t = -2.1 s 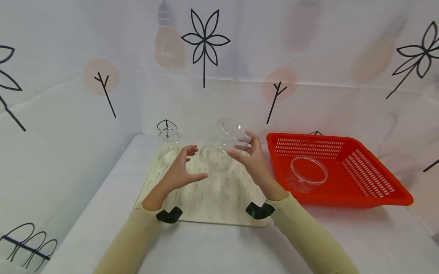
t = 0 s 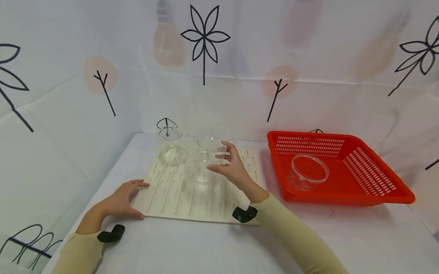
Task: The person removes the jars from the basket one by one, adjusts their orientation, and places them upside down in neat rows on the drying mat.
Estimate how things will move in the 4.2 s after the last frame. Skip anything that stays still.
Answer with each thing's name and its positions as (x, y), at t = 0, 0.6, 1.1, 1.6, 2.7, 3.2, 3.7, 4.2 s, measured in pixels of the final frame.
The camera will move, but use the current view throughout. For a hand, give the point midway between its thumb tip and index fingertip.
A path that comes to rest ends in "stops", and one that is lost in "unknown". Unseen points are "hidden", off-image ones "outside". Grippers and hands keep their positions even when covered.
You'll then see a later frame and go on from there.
clear plastic jar: (205, 161) (188, 165) (174, 170) (164, 177) (161, 178) stops
right hand: (222, 153) (203, 157) (187, 164) (175, 169) (176, 170) (182, 161) (192, 156) (204, 151)

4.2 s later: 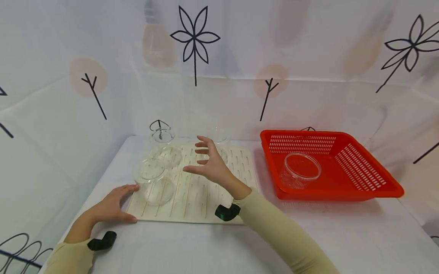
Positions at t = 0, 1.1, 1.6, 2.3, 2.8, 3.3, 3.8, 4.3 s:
right hand: (197, 152) (226, 146) (238, 141) (256, 136) (275, 131) (294, 126) (309, 122) (318, 122)

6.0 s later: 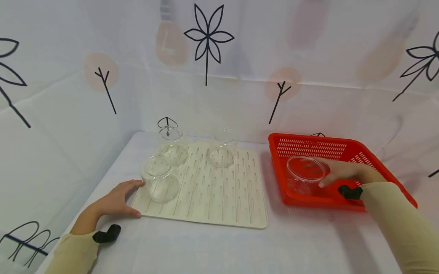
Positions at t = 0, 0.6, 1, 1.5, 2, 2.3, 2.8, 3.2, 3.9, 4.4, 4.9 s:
clear plastic jar: (304, 175) (301, 169) (299, 164) (299, 161) (298, 159) (296, 156) (294, 153) (292, 153) (283, 153) (272, 151) (263, 152)
right hand: (318, 172) (313, 164) (314, 156) (311, 154) (306, 156) (304, 154) (300, 152) (296, 152) (286, 150) (277, 150) (268, 150)

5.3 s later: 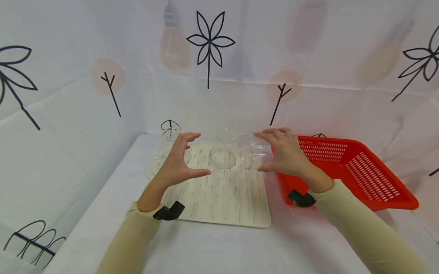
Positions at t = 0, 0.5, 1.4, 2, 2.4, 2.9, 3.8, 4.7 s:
clear plastic jar: (260, 152) (253, 154) (244, 158) (242, 152) (244, 146) (245, 145) (244, 142) (243, 147)
left hand: (211, 154) (226, 154) (244, 156) (241, 152) (238, 151) (234, 150) (233, 151) (237, 159)
right hand: (262, 151) (257, 154) (250, 161) (249, 155) (257, 146) (265, 145) stops

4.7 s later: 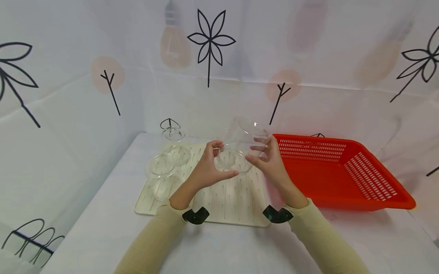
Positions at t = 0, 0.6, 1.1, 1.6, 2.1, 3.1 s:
clear plastic jar: (242, 145) (244, 148) (241, 152) (233, 161) (230, 168) hidden
left hand: (236, 157) (222, 159) (187, 160) (163, 169) (152, 181) unknown
right hand: (260, 144) (261, 146) (256, 149) (251, 156) (248, 163) unknown

